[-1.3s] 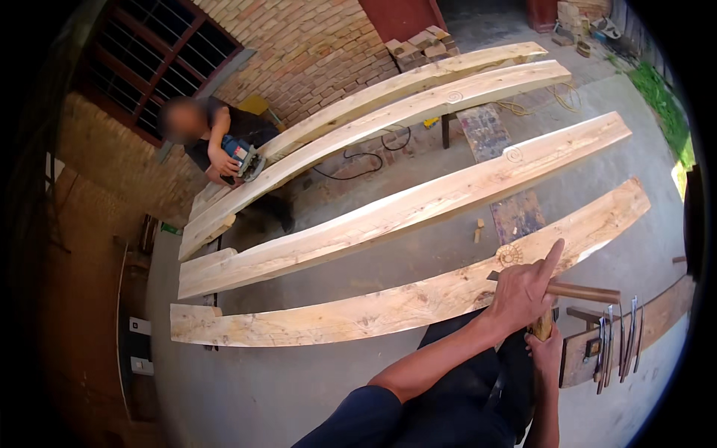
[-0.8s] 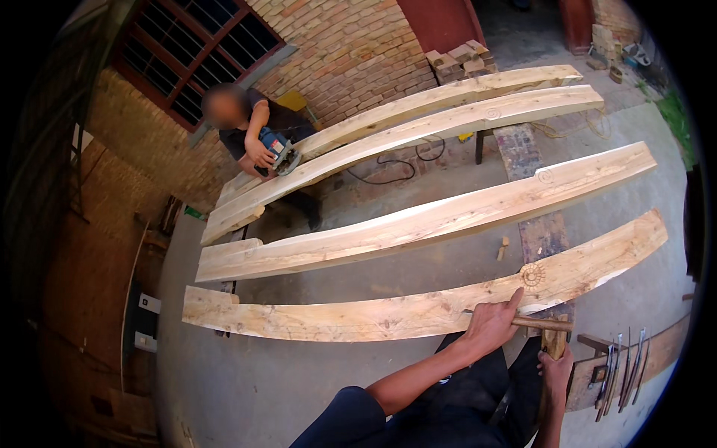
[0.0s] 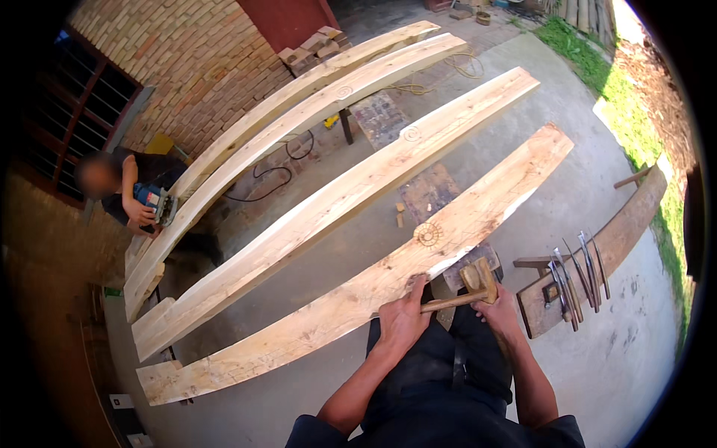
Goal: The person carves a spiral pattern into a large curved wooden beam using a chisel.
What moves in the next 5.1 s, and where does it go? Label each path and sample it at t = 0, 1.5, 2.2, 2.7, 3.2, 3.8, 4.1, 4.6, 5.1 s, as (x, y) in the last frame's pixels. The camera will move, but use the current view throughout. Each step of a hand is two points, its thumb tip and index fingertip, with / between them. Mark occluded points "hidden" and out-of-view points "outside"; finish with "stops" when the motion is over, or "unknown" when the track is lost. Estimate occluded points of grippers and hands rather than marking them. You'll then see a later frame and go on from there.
wooden mallet: (482, 281) (478, 285) (617, 263) (615, 251) stops
wide chisel with wooden handle: (435, 305) (452, 299) (418, 284) (417, 289) (477, 324) (587, 279) (584, 270) stops
left hand: (428, 307)/(420, 276) (449, 302)/(443, 280) (407, 292)/(404, 271) (417, 301)/(409, 280) (480, 342)/(481, 334) (452, 313)/(454, 305) (466, 327)/(467, 320) (472, 323)/(475, 316) (461, 321)/(465, 315)
right hand: (472, 304)/(479, 291) (471, 307)/(480, 297) (613, 261)/(624, 248) (612, 253)/(624, 246) (482, 349)/(493, 325) (586, 297)/(590, 293) (586, 288)/(590, 282) (582, 290)/(585, 284) (568, 319)/(571, 317)

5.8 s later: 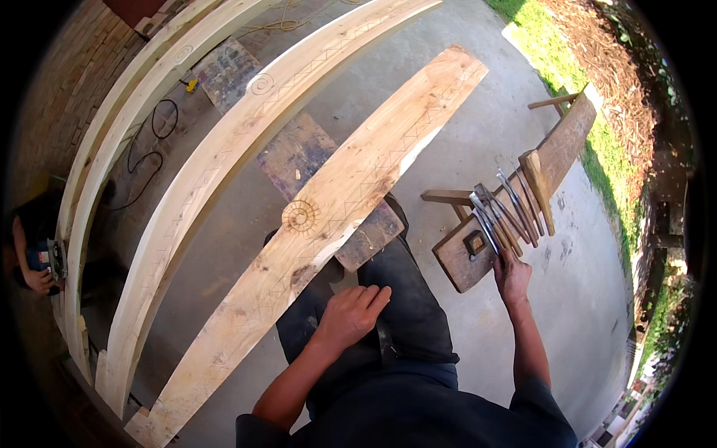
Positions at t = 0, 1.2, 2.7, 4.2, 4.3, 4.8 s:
narrow carving chisel with wooden handle: (491, 239) (283, 250) (284, 228) stops
left hand: (380, 300)/(385, 290) (337, 258)/(326, 237) (318, 253)/(304, 246) stops
right hand: (497, 257)/(499, 252) (291, 320)/(290, 280) (231, 316)/(250, 282) (242, 294)/(249, 277) stops

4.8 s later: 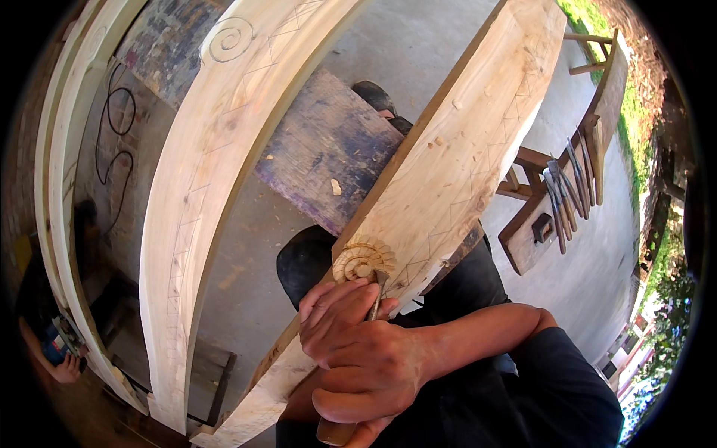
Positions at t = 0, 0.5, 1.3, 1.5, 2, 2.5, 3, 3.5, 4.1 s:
narrow carving chisel with wooden handle: (369, 320) (377, 322) (369, 323) (363, 339) (366, 340) (369, 337) (369, 338) (394, 360) (407, 358)
left hand: (392, 297)/(372, 292) (397, 297)/(377, 291) (393, 294)/(374, 289) (386, 295)/(368, 288) (389, 293)/(371, 286) (391, 293)/(371, 288) (391, 295)/(372, 285) (405, 317)/(396, 305) (401, 318)/(411, 306)
right hand: (339, 440)/(333, 392) (360, 444)/(363, 398) (336, 437)/(349, 397) (315, 442)/(336, 412) (311, 426)/(344, 409) (318, 425)/(349, 407) (323, 425)/(354, 406) outside/(371, 424) (376, 441)/(397, 414)

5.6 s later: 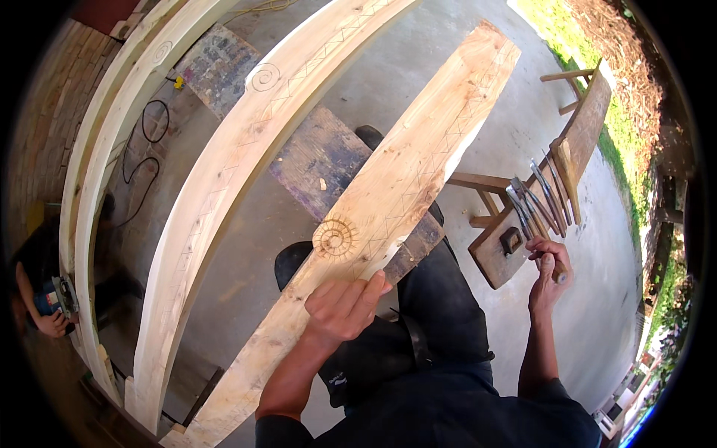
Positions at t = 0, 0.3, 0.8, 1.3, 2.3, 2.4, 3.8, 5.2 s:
narrow carving chisel with wooden handle: (542, 253) (442, 302) (396, 308) (376, 321) (285, 221) (285, 221) (292, 224) (293, 225)
left hand: (383, 280)/(381, 271) (387, 292)/(385, 278) (374, 286)/(369, 272) (372, 295)/(362, 275) (323, 229)/(312, 212) stops
right hand: (547, 251)/(537, 247) (443, 382)/(453, 333) (408, 387)/(410, 323) (341, 371)/(346, 322) (195, 263)/(195, 228) (195, 264)/(195, 230) stops

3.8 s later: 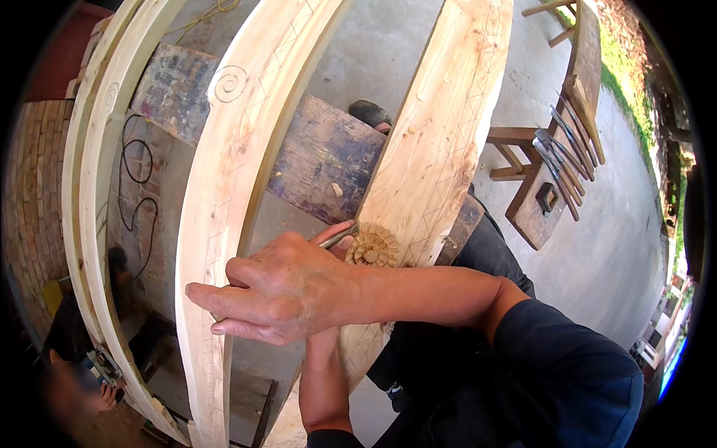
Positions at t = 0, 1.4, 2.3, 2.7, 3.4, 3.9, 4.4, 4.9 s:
right hand: (228, 328)/(205, 289) (226, 331)/(203, 294) (228, 330)/(229, 298) (227, 329)/(229, 297) (222, 329)/(202, 286) (215, 318)/(214, 281) (216, 327)/(218, 285) (217, 331)/(205, 289)

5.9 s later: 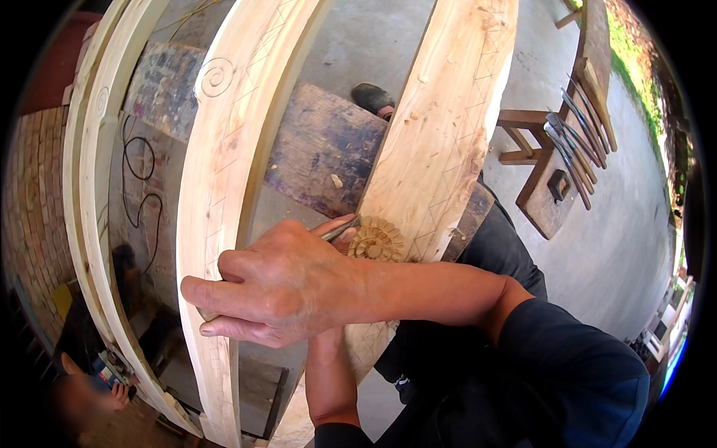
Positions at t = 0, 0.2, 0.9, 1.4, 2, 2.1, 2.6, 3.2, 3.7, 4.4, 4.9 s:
narrow carving chisel with wooden handle: (318, 240) (322, 232) (331, 209) (474, 247) (306, 239) (301, 240) (312, 236) (309, 238) stops
left hand: (356, 234)/(335, 222) (355, 234)/(334, 222) (369, 236)/(348, 222) (398, 254)/(375, 244) (339, 223)/(331, 207) (338, 221)/(332, 205) (338, 224)/(336, 207) (331, 231)/(326, 206) (327, 231)/(320, 207) stops
right hand: (216, 326)/(215, 293) (204, 313)/(205, 277) (271, 247)/(266, 170) (597, 357)/(537, 244) (190, 313)/(212, 278) (189, 306)/(214, 278) (198, 294)/(226, 276) (199, 300)/(222, 277) (194, 303)/(223, 278) (199, 305)/(226, 283) (201, 308)/(228, 289)

